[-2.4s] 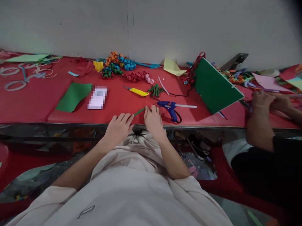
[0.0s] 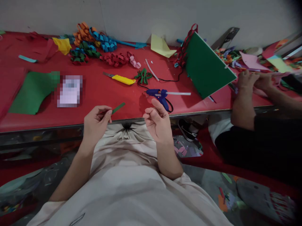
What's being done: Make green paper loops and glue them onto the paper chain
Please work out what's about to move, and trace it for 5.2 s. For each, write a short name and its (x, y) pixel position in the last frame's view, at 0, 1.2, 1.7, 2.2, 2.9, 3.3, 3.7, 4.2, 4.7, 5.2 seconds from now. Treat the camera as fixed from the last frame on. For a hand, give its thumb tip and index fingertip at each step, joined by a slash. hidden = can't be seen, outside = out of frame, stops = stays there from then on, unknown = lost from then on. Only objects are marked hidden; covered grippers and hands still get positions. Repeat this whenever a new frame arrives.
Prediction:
green paper strip: (118, 108) (135, 115) (127, 121) (122, 117) (126, 123) (123, 115) (116, 106) (119, 96) (118, 100) (118, 100)
left hand: (112, 112)/(111, 109) (125, 122)/(126, 118) (128, 135)/(130, 135) (121, 115)/(125, 112) (121, 122)/(126, 127) (122, 120)/(123, 113) (119, 115)/(119, 115) (120, 103)/(121, 97) (132, 131)/(132, 121) (135, 130)/(136, 131)
right hand: (148, 110)/(149, 102) (134, 118)/(132, 119) (129, 109)/(124, 113) (124, 125)/(127, 125) (128, 125)/(121, 116) (125, 125)/(124, 124) (133, 116)/(130, 111) (144, 114)/(141, 122) (146, 115)/(142, 119) (153, 114)/(150, 121)

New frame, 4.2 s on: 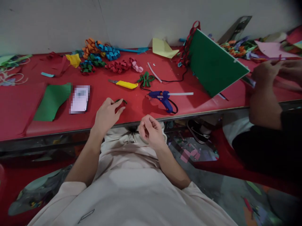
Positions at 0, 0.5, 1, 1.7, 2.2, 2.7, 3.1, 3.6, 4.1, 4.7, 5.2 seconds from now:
green paper strip: (121, 100) (118, 104) (118, 104) (118, 104) (118, 104) (133, 108) (136, 114) (142, 124) (150, 140) (103, 84) (120, 102)
blue hot glue gun: (162, 97) (162, 97) (162, 97) (162, 97) (162, 97) (162, 97) (162, 97) (162, 97) (162, 97) (162, 97) (190, 81)
left hand: (123, 107)/(123, 101) (134, 134)/(134, 124) (137, 133)/(139, 134) (85, 112)/(88, 118) (138, 126)/(137, 133) (125, 108)/(125, 108) (146, 117)/(150, 108) (151, 133)/(155, 127) (146, 136)/(145, 136) (95, 89)/(97, 85) (114, 105)/(116, 101)
right hand: (145, 117)/(143, 124) (147, 117)/(143, 122) (153, 116)/(152, 123) (167, 118)/(162, 113) (141, 125)/(135, 126) outside/(234, 132) (175, 122)/(175, 123) (152, 132)/(151, 129) (158, 139)/(159, 138) (177, 103)/(177, 100) (195, 86)/(190, 83)

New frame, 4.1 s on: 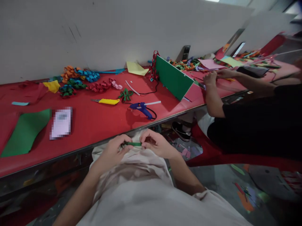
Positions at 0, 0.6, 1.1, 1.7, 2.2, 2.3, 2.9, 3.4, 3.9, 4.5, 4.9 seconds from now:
green paper strip: (134, 144) (88, 105) (105, 117) (119, 120) (120, 121) (118, 121) (117, 118) (116, 117) (116, 116) (116, 115) (111, 117)
blue hot glue gun: (141, 109) (141, 109) (161, 92) (156, 99) stops
left hand: (133, 144)/(132, 144) (81, 110)/(82, 106) (100, 121)/(102, 118) (113, 124)/(113, 121) (120, 132)/(123, 130) (119, 132)/(122, 130) (119, 126)/(120, 127) (117, 122)/(117, 123) (113, 124)/(115, 123) (118, 127)/(120, 128) (109, 118)/(112, 118)
right hand: (142, 144)/(143, 142) (154, 111)/(154, 108) (165, 95)/(162, 94) (151, 122)/(151, 112) (117, 118)/(123, 118) (114, 118)/(121, 119) (117, 113)/(116, 111) (119, 113)/(115, 115) (120, 111)/(119, 115) (118, 106)/(120, 111) (116, 118)/(119, 117)

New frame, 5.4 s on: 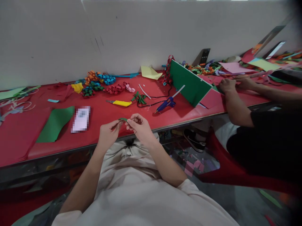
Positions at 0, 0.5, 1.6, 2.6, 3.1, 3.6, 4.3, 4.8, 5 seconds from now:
green paper strip: (123, 120) (121, 116) (119, 119) (122, 121) (121, 112) (112, 112) (115, 115) hidden hidden
bunch of green paper strips: (139, 98) (139, 98) (139, 98) (139, 98) (139, 98) (137, 96) (135, 97) (120, 111) (119, 110)
left hand: (122, 123)/(124, 121) (116, 120)/(114, 117) (118, 124)/(119, 127) (117, 124)/(115, 113) (117, 108)/(118, 106) (113, 114)/(113, 107) (116, 117)/(112, 110) (122, 115)/(121, 114) (120, 108)/(122, 112)
right hand: (128, 120)/(131, 121) (129, 119)/(127, 118) (124, 120)/(123, 123) (131, 126)/(131, 128) (136, 119)/(138, 121) (136, 101)/(141, 99) (139, 102)/(138, 99) (125, 116)/(123, 112) (126, 114)/(124, 112)

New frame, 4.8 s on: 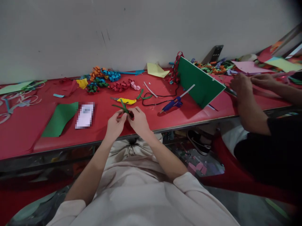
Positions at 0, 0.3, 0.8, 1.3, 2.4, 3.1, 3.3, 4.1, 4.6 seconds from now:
pink and red paper chain: (131, 84) (131, 84) (133, 84) (134, 85) (121, 98) (122, 100) (124, 98) (123, 101) (126, 106)
green paper strip: hidden hidden (142, 110) (144, 111) (143, 101) (129, 99) (130, 98) (141, 92) (135, 96)
left hand: (126, 113)/(125, 112) (124, 106)/(126, 110) unknown
right hand: (129, 114)/(127, 110) (131, 112)/(128, 110) (140, 112)/(142, 112) (142, 112)/(140, 108) (137, 103)/(139, 104) (124, 102)/(124, 98) (124, 99)/(125, 96) (140, 88)/(137, 91) (128, 96)/(130, 98)

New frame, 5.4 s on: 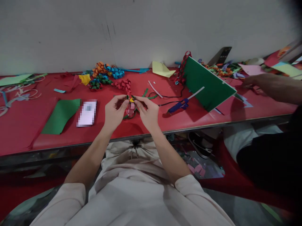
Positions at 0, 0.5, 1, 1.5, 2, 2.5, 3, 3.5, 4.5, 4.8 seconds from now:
blue hot glue gun: (180, 105) (180, 105) (180, 105) (180, 105) (180, 107) (177, 110) (176, 115) stops
pink and red paper chain: (131, 107) (129, 107) (128, 108) (107, 97) (118, 107) (120, 106) (119, 105) (118, 107) (119, 104) (121, 107)
green paper strip: (131, 98) (128, 99) (125, 101) (95, 89) (111, 102) (110, 104) (109, 102) (108, 103) (117, 108) (119, 110)
left hand: (129, 100)/(127, 97) (128, 102)/(124, 95) (127, 105)/(124, 100) (97, 92)/(90, 87) (112, 105)/(108, 102) (112, 106)/(109, 104) (112, 103)/(110, 102) (110, 103)/(108, 102) (118, 110)/(116, 105) (118, 110)/(115, 105)
right hand: (136, 101)/(134, 98) (134, 102)/(129, 98) (128, 108)/(126, 107) (173, 114)/(169, 112) (179, 111)/(179, 108) (176, 115)/(177, 113) (175, 119)/(173, 118) (195, 118)/(195, 115) (122, 110)/(121, 111) (133, 119)/(130, 115)

